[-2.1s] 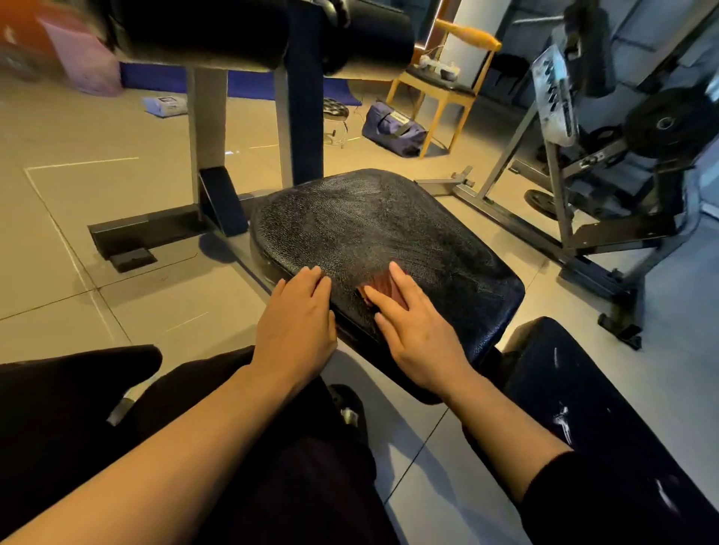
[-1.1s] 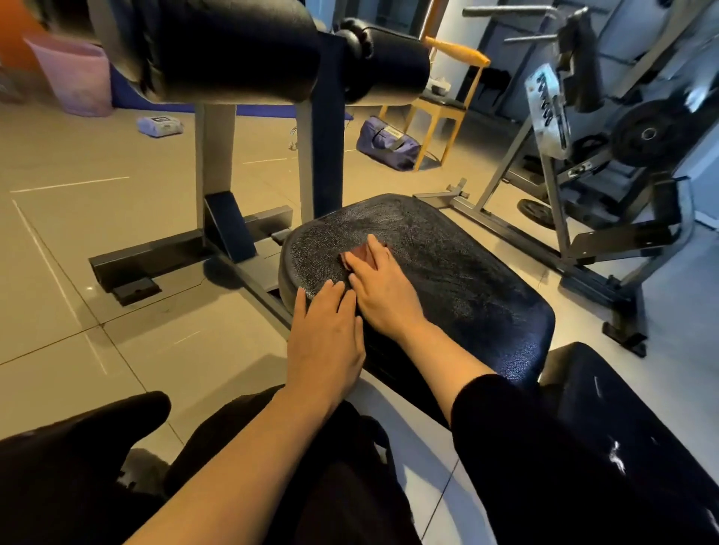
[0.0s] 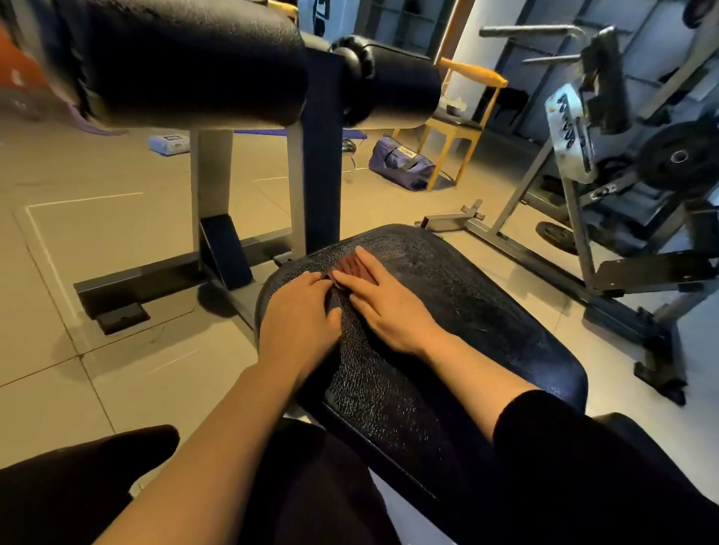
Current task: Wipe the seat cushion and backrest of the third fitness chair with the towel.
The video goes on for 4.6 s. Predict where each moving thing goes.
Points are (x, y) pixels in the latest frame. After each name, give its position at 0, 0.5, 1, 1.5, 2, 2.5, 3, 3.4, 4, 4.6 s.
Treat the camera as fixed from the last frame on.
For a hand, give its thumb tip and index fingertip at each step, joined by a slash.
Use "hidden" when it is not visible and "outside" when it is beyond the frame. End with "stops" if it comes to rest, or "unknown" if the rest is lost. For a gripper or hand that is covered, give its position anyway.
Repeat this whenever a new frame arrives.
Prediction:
dark reddish-brown towel: (352, 267) (362, 240) (393, 232) (432, 236) (410, 227) (436, 234) (529, 300) (453, 282) (500, 337) (575, 360)
left hand: (341, 299)/(333, 270) (341, 289)/(332, 259) (361, 282)/(358, 263) (384, 273)/(382, 261) (395, 270)/(390, 255) (419, 285)/(416, 270) (455, 327)/(453, 308) (441, 344)/(435, 322) (463, 403)/(461, 380) (508, 435)/(511, 391)
right hand: (350, 292)/(334, 268) (362, 259)/(346, 243) (387, 246)/(374, 232) (423, 249)/(417, 234) (402, 240)/(395, 227) (428, 249)/(419, 233) (520, 309)/(512, 295) (448, 299)/(436, 278) (495, 359)/(480, 334) (563, 372)/(549, 350)

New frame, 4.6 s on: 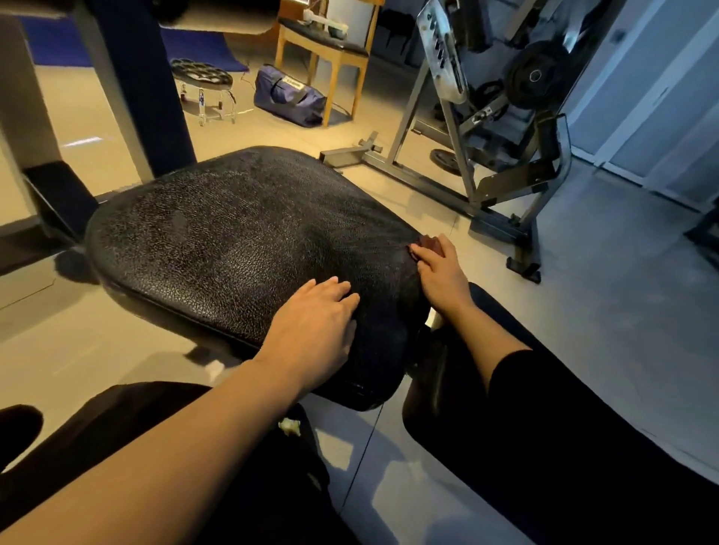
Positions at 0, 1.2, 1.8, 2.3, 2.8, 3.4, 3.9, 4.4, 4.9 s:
dark reddish-brown towel: (428, 246) (326, 323) (134, 304) (67, 314) (87, 322) (121, 329) (99, 319) (63, 334) (97, 314)
left hand: (362, 309)/(366, 276) (265, 388)/(268, 325) (130, 341)/(109, 301) (76, 326)/(5, 296) (123, 327)/(64, 300) (141, 360)/(129, 320) (106, 337)/(92, 306) (81, 346)/(53, 319) (113, 321)/(73, 307)
right hand: (419, 257)/(410, 243) (322, 352)/(308, 318) (142, 327)/(104, 253) (159, 266)/(142, 232) (150, 263)/(134, 232) (153, 264)/(138, 230) (151, 265)/(138, 230) (153, 263)/(142, 230) (157, 262)/(144, 231)

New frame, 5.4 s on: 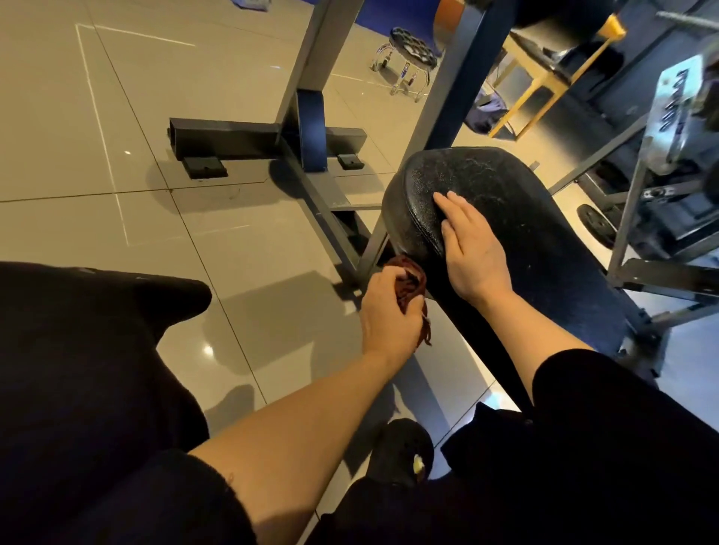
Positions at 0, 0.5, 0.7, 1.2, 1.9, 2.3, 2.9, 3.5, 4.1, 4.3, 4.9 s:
dark reddish-brown towel: (409, 284) (372, 249) (393, 249) (380, 175) (378, 177) (385, 233) (387, 255) (379, 257) (394, 260) (407, 218) (491, 217)
left hand: (419, 293)/(407, 271) (386, 265)/(375, 247) (408, 271)/(404, 250) (380, 193)/(379, 172) (374, 198)/(377, 178) (399, 254)/(388, 229) (395, 266)/(390, 253) (384, 269)/(379, 256) (392, 267)/(387, 251) (417, 246)/(411, 221) (488, 239)/(502, 207)
right hand: (447, 219)/(440, 191) (446, 218)/(442, 192) (446, 220)/(442, 193) (423, 190)/(424, 173) (426, 197)/(427, 179) (452, 238)/(454, 218) (443, 277)/(457, 231) (438, 279)/(457, 229) (442, 292)/(462, 237) (473, 294)/(485, 254) (522, 309)/(523, 279)

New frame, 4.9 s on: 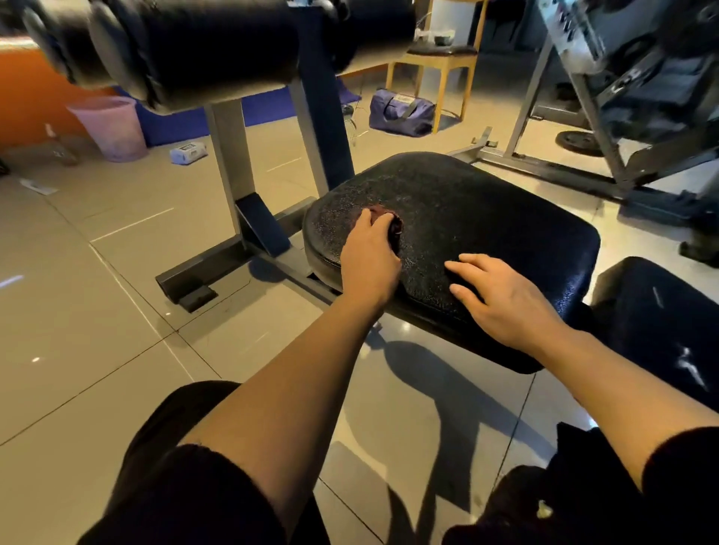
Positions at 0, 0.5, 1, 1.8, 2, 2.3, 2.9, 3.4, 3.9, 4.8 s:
dark reddish-brown towel: (384, 222) (511, 282) (541, 317) (401, 319) (424, 337) (442, 346) (379, 312) (391, 331) (402, 339) (415, 319)
left hand: (391, 240)/(390, 209) (500, 304)/(515, 274) (524, 364)/(534, 319) (421, 330)/(399, 322) (433, 353)/(411, 341) (456, 365)/(435, 347) (397, 316)/(377, 315) (400, 336)/(386, 330) (411, 346)/(395, 342) (424, 326)/(405, 318)
right hand: (452, 281)/(445, 255) (548, 298)/(531, 288) (566, 297)/(544, 299) (475, 300)/(453, 283) (477, 301)/(453, 284) (475, 302)/(452, 288) (471, 303)/(448, 289) stops

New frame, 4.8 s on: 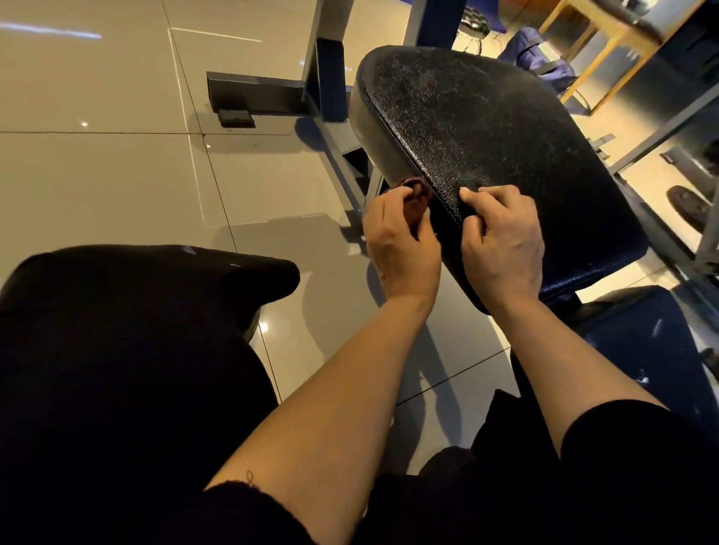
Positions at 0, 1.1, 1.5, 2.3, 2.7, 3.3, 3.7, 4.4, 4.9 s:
dark reddish-brown towel: (415, 199) (401, 267) (405, 240) (414, 217) (432, 255) (426, 255) (407, 222) (396, 206) (400, 211)
left hand: (418, 211)/(405, 191) (401, 270)/(391, 257) (412, 249)/(400, 235) (416, 230)/(407, 208) (439, 270)/(439, 248) (432, 269)/(426, 244) (412, 240)/(402, 219) (412, 224)/(392, 209) (411, 211)/(384, 199)

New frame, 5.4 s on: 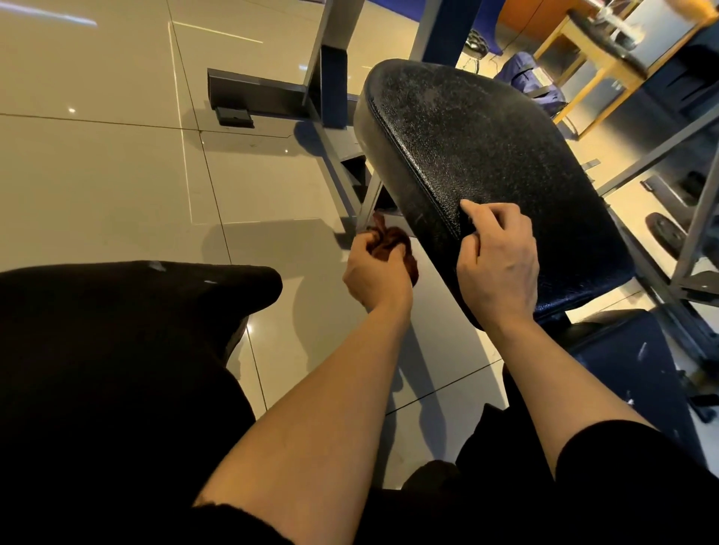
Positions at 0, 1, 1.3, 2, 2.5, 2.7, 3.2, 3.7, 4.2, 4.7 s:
dark reddish-brown towel: (391, 244) (409, 209) (428, 232) (443, 310) (449, 287) (446, 286) (440, 278) (434, 272) (435, 298) (435, 286)
left hand: (394, 240)/(376, 233) (429, 213)/(402, 190) (441, 241)/(417, 210) (446, 301)/(437, 280) (456, 291)/(435, 270) (446, 283)/(433, 270) (446, 284)/(427, 263) (441, 274)/(424, 262) (430, 297)/(418, 285) (438, 291)/(424, 275)
right hand: (477, 233)/(468, 202) (475, 233)/(468, 200) (474, 232)/(468, 201) (533, 270)/(521, 258) (525, 296)/(520, 265) (523, 296)/(516, 264) (522, 297)/(515, 267) (519, 299)/(512, 268) (522, 300)/(511, 269) (520, 299)/(509, 263)

